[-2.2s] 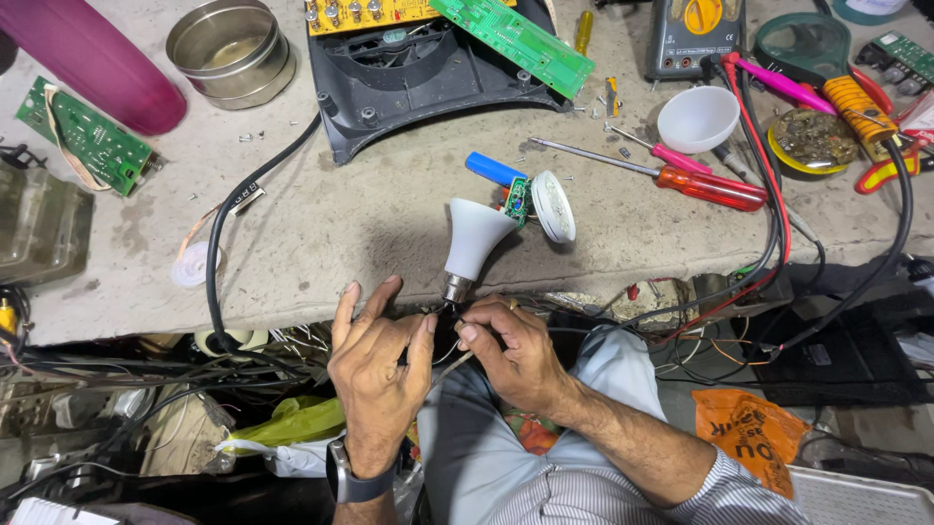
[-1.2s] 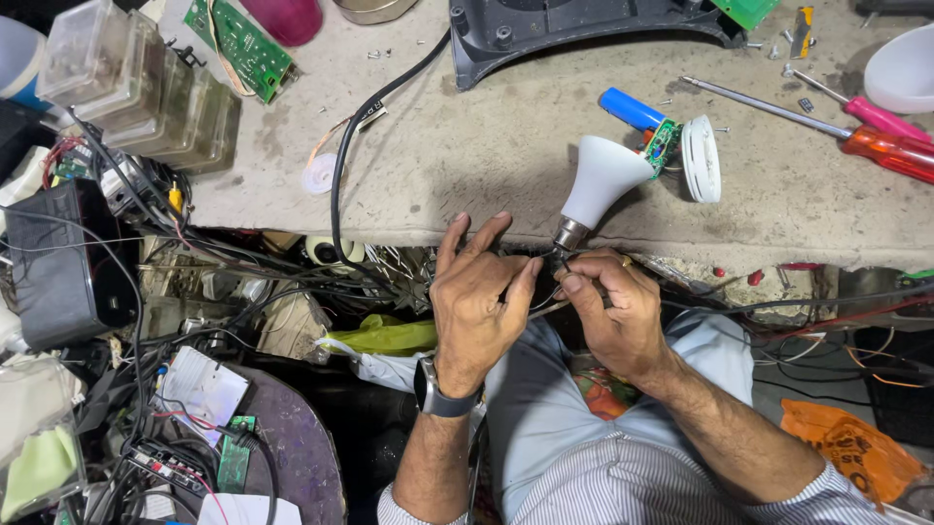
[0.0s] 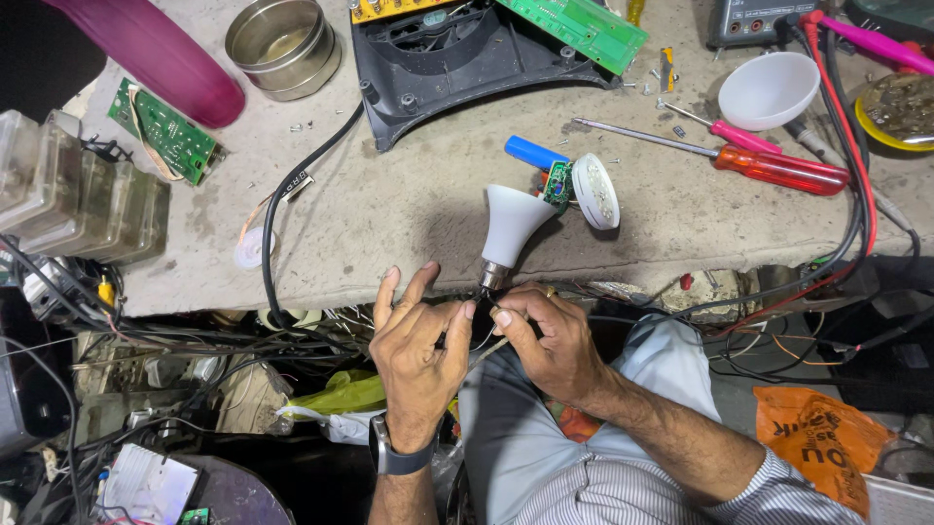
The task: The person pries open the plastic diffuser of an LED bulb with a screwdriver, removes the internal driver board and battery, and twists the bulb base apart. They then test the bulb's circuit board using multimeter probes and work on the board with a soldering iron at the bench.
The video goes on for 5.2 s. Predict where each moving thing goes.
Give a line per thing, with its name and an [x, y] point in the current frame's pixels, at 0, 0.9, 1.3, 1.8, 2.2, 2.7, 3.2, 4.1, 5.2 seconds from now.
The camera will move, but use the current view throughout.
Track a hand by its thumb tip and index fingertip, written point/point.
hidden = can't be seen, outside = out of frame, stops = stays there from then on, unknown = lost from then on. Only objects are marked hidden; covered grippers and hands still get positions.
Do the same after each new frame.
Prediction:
white power cord with bare wire ends: [487, 351] [475, 353] [473, 355] [475, 355] [474, 354] [479, 351] [491, 348] [562, 384] [474, 348]
left hand: [467, 304]/[463, 311] [454, 311]/[451, 316] [453, 313]/[449, 318] [454, 313]/[452, 317] [453, 313]/[452, 318] [457, 307]/[454, 312] [473, 300]/[470, 306] [544, 400]/[535, 399] [473, 382]/[466, 373]
right hand: [501, 314]/[501, 306] [495, 317]/[497, 311] [492, 316]/[495, 311] [493, 316]/[495, 312] [493, 316]/[495, 311] [495, 316]/[497, 310] [505, 312]/[509, 304] [588, 319]/[582, 325] [555, 406]/[545, 399]

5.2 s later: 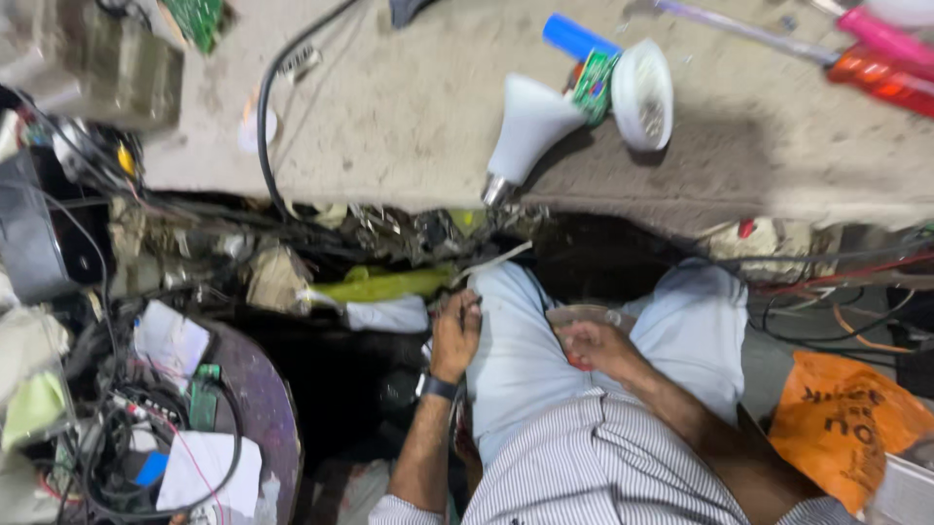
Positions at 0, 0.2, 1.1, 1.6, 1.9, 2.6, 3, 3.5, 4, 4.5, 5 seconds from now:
opened white LED bulb with wired driver board, battery and LED plate: [552, 114] [552, 114] [552, 114] [552, 114] [552, 114] [560, 77] [543, 81] [529, 91] [541, 88] stops
left hand: [477, 300]/[473, 289] [447, 308]/[444, 295] [245, 307]/[204, 289] [266, 283]/[232, 268] [407, 261]/[369, 247] [517, 135]/[536, 4] [504, 140]/[509, 14] [496, 121]/[486, 31] [507, 120]/[501, 30] [498, 142]/[498, 10] [499, 143]/[496, 15]
right hand: [559, 337]/[551, 328] [559, 337]/[554, 332] [538, 338]/[537, 334] [550, 336]/[551, 319] [592, 251]/[640, 213] [638, 121]/outside [606, 160]/outside [581, 188]/outside [591, 177]/outside [605, 153]/outside [603, 154]/[679, 7]

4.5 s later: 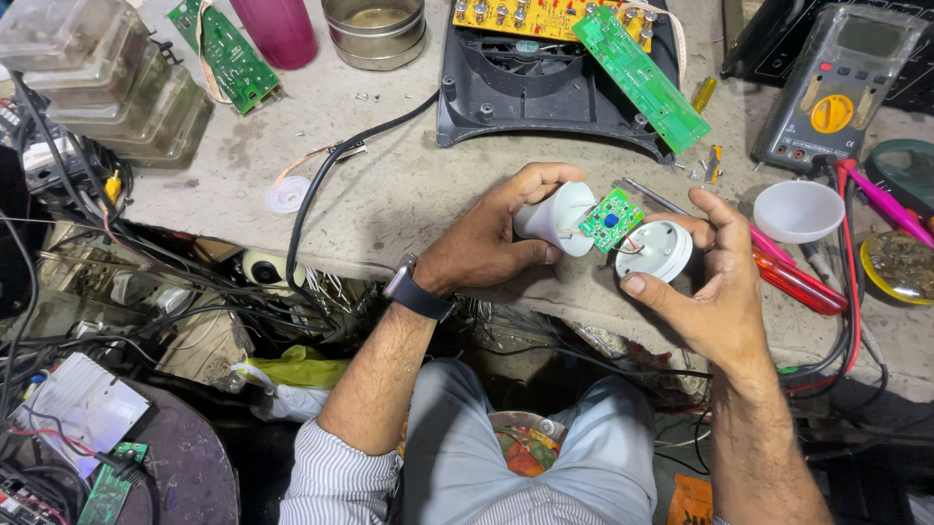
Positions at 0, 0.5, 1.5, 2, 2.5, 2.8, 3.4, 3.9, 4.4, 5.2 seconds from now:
opened white LED bulb with wired driver board, battery and LED plate: [575, 220] [579, 223] [579, 227] [577, 227] [575, 231] [576, 231] [579, 236] [590, 256] [594, 269] [596, 270]
left hand: [553, 259]/[581, 175] [552, 259]/[578, 177] [556, 262]/[577, 180] [560, 263]/[579, 179] [560, 263]/[578, 180] [558, 263]/[578, 182] [545, 261]/[580, 188] [534, 250]/[567, 206] [556, 267]/[560, 238] [552, 266]/[558, 242]
right hand: [628, 282]/[695, 195] [626, 283]/[682, 202] [621, 291]/[689, 199] [621, 291]/[685, 201] [623, 292]/[680, 203] [619, 293]/[674, 204] [608, 274]/[635, 199] [593, 308]/[609, 281] [605, 305]/[606, 292] [604, 305]/[608, 292]

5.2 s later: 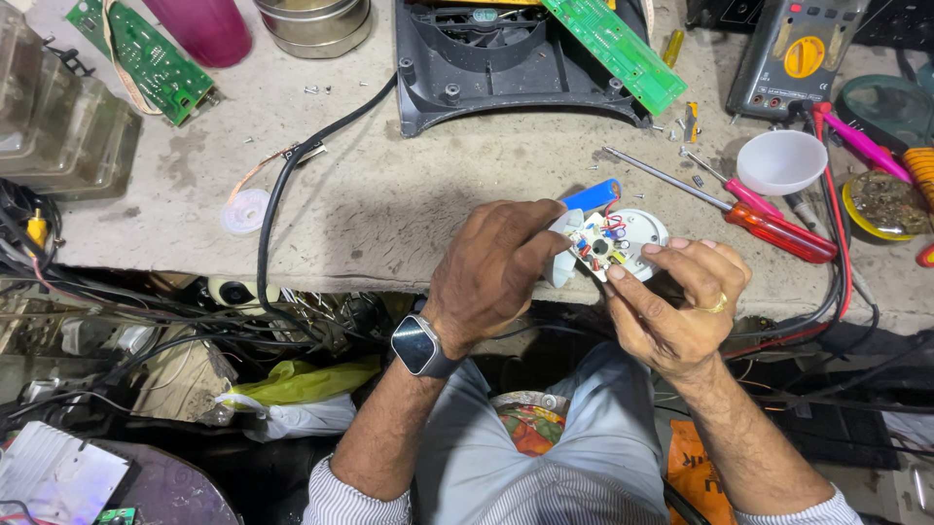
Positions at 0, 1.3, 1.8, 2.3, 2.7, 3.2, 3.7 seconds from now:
opened white LED bulb with wired driver board, battery and LED plate: [584, 245] [597, 250] [606, 231] [640, 222] [670, 201] [639, 205] [659, 187]
grey multimeter with yellow dial: [801, 52] [801, 52] [801, 52] [801, 52] [801, 52] [812, 26] [814, 23]
left hand: [552, 258]/[559, 234] [554, 301]/[579, 243] [588, 275]/[594, 216] [638, 251]/[625, 212] [662, 189]/[638, 194] [669, 196]/[631, 186] [666, 154]/[657, 155]
right hand: [606, 288]/[611, 276] [634, 299]/[678, 219] [637, 286]/[694, 213] [698, 220]/[702, 193] [894, 146]/[909, 123] [816, 50]/[838, 42] [832, 58]/[838, 27]

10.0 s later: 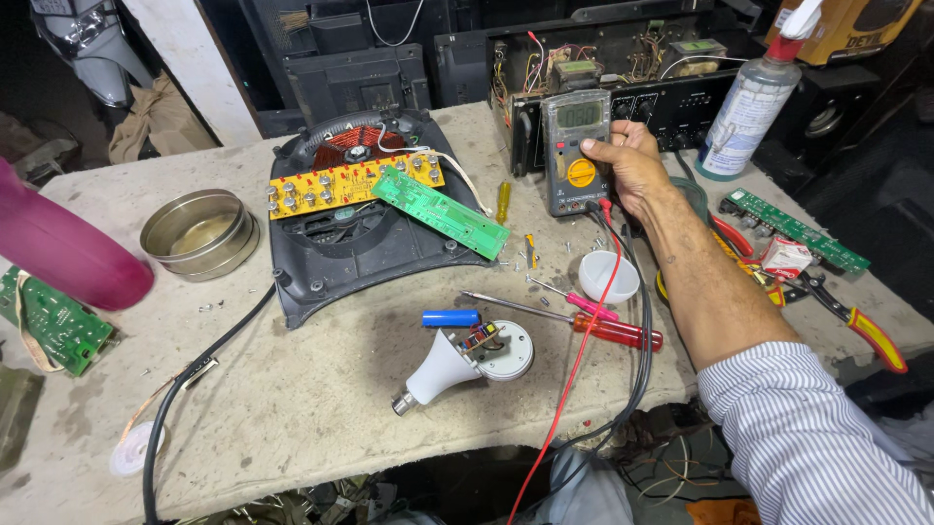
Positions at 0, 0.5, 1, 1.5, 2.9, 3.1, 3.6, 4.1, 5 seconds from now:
opened white LED bulb with wired driver board, battery and LED plate: [452, 362] [452, 362] [452, 362] [452, 362] [456, 362] [454, 360] [459, 372] [450, 370] [445, 342]
grey multimeter with yellow dial: [578, 153] [576, 156] [571, 189] stops
red multimeter probe with lead: hidden [605, 445] outside outside outside [438, 445] [381, 462] [417, 404] [344, 506]
grey multimeter probe with black lead: hidden [634, 408] outside outside [555, 367] [552, 381] [539, 417] [531, 358] [510, 341]
right hand: [573, 130]/[591, 109] [596, 114]/[625, 102] outside/[621, 445] outside [516, 353]/[512, 332] [512, 374]/[507, 345] [530, 405]/[513, 386] [506, 349]/[512, 331] [487, 331]/[498, 315]

